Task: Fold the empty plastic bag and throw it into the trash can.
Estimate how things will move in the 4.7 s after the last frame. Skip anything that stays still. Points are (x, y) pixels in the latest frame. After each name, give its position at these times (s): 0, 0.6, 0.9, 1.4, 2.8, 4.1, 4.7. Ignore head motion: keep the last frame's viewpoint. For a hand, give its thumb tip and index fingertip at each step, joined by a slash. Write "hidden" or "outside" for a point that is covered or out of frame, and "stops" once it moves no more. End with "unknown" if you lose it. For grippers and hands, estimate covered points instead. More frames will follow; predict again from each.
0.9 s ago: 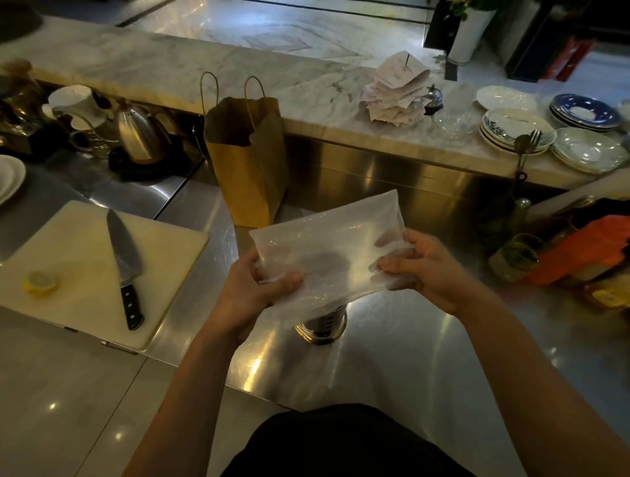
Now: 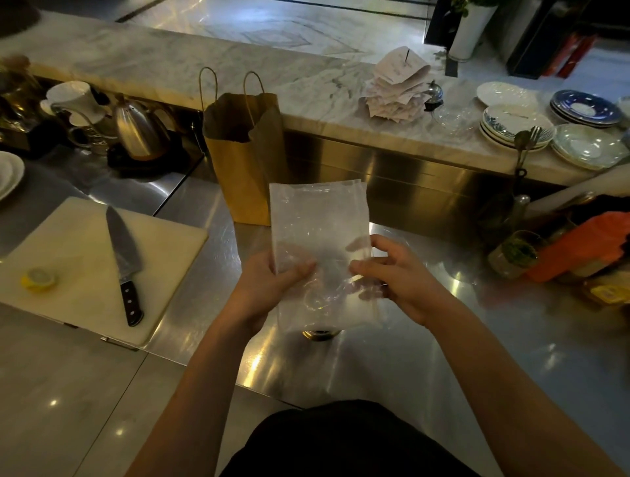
clear plastic bag: (323, 255) (332, 258) (346, 289) (340, 276) (313, 288) (114, 371) outside
left hand: (311, 262)/(311, 252) (300, 271)/(303, 240) (292, 270)/(311, 264) (319, 281)/(303, 240) (288, 289)/(297, 278) (92, 417)/(80, 390) outside
right hand: (354, 264)/(350, 247) (368, 259)/(353, 236) (371, 260)/(362, 253) (372, 250)/(356, 244) (337, 288)/(340, 287) (150, 336)/(136, 297) outside

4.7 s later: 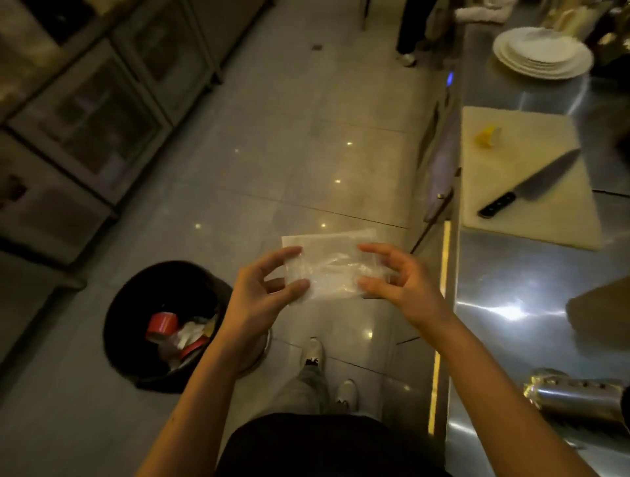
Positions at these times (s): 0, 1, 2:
clear plastic bag: (332, 264) (75, 406) (174, 330)
left hand: (308, 285)/(302, 251) (47, 437)/(41, 424) (162, 350)/(157, 347)
right hand: (360, 281)/(359, 248) (106, 402)/(104, 381) (195, 316)/(189, 314)

